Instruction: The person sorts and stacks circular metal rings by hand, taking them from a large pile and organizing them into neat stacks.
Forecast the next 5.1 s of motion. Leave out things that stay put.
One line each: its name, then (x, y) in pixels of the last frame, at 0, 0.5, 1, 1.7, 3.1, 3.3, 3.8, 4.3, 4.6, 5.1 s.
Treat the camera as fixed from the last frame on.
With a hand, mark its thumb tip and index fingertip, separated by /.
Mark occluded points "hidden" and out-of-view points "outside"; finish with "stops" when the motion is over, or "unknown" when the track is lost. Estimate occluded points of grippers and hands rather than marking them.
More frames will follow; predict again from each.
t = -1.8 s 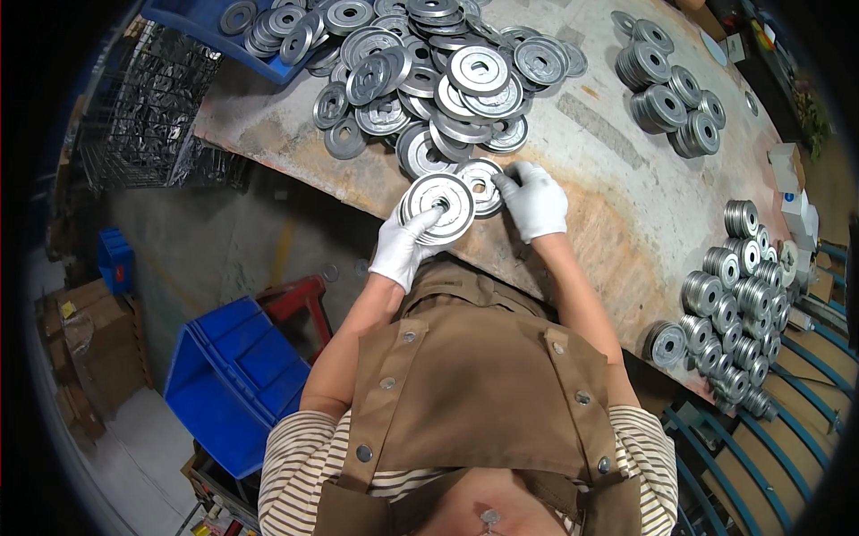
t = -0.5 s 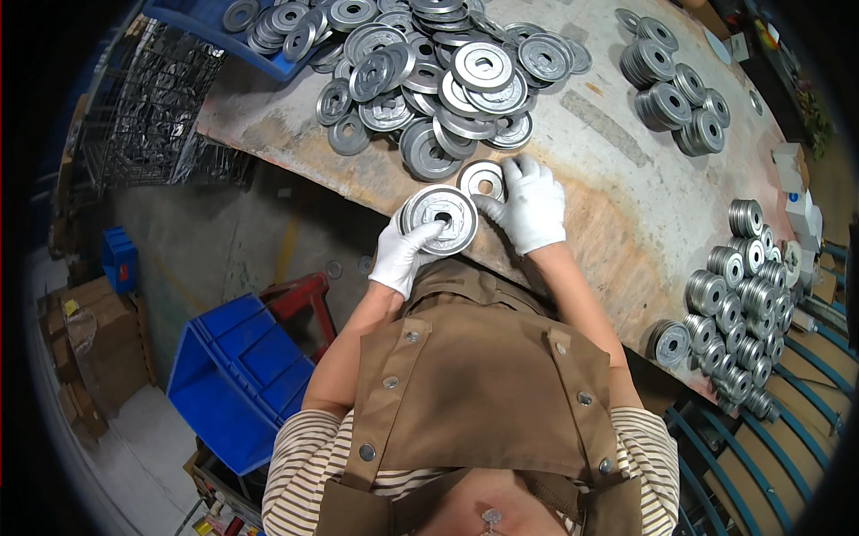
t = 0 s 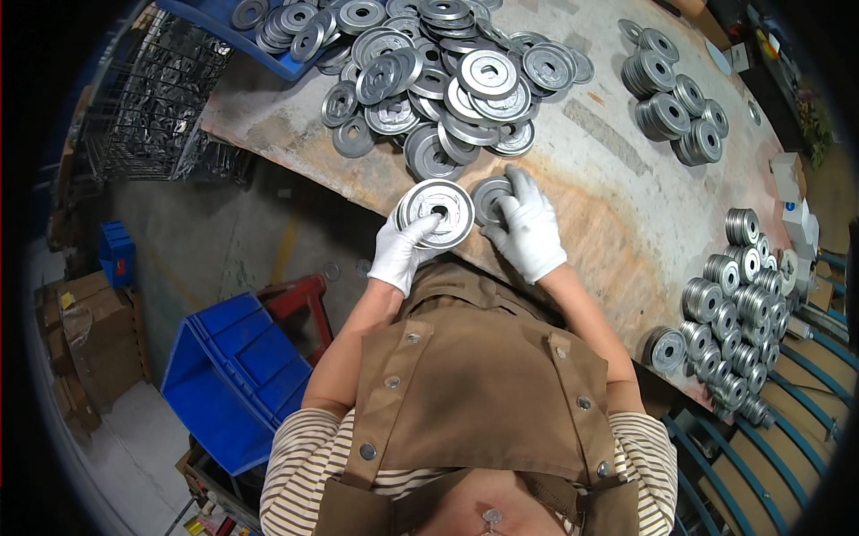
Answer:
stack of metal rings: (435, 214) (454, 211) (460, 211) (449, 208) (457, 214) (462, 208) (457, 210) (465, 212) (478, 215) (484, 218)
metal ring: (487, 74) (487, 74) (487, 74) (487, 74) (514, 95) (556, 141) (500, 207) (490, 212) stops
left hand: (435, 217)/(430, 194) (455, 204)/(460, 195) (461, 212)/(456, 191) (453, 208)/(445, 189) (460, 215)/(447, 191) (465, 212)/(453, 187) (467, 205)/(461, 185) (463, 206)/(460, 188) (465, 207)/(466, 190) (448, 202)/(466, 191)
right hand: (493, 226)/(500, 200) (510, 238)/(498, 232) (505, 208)/(518, 181) (533, 180)/(523, 178) (520, 111)/(528, 85) (575, 133)/(564, 136) (530, 196)/(520, 190) (548, 198)/(524, 201) (525, 213)/(519, 215) (533, 213)/(521, 218)

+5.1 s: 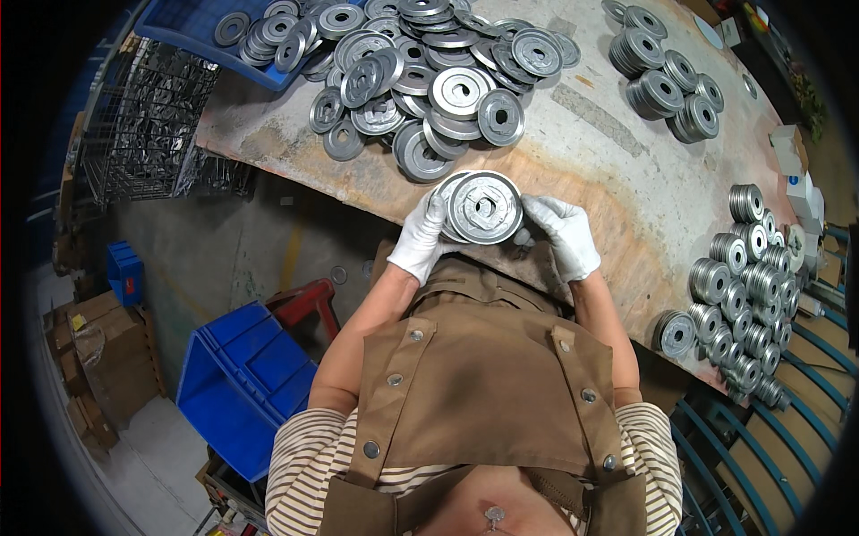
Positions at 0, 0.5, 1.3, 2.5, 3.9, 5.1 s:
stack of metal rings: (478, 208) (524, 193) (537, 196) (479, 193) (525, 208) (670, 155)
metal ring: (485, 206) hidden hidden (542, 178) hidden hidden
left hand: (439, 194)/(459, 182) (524, 233)/(517, 157) (531, 226)/(530, 148) (491, 199)/(468, 169) (527, 245)/(519, 167) (608, 190)/(638, 137)
right hand: (527, 199)/(517, 205) (527, 227)/(543, 153) (542, 238)/(561, 164) (569, 174)/(568, 171) (540, 234)/(548, 171) (687, 148)/(680, 145)

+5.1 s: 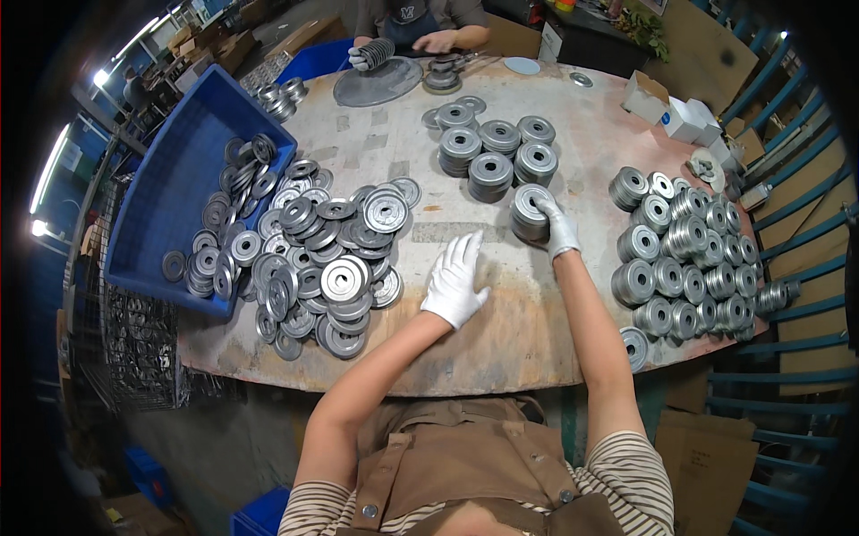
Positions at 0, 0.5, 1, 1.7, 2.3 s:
stack of metal rings: (533, 213) (524, 206) (511, 193) (494, 155) (500, 151)
cluster of metal ring stacks: (495, 151) (494, 149) (487, 142) (469, 114) (466, 115)
left hand: (486, 288)/(479, 233) (529, 236)/(462, 184) (522, 214)/(458, 158) (506, 171)/(443, 128) (486, 249)/(462, 204)
right hand: (537, 198)/(536, 197) (547, 174)/(563, 170) (537, 148)/(548, 141) (513, 112)/(523, 109) (549, 152)/(548, 152)

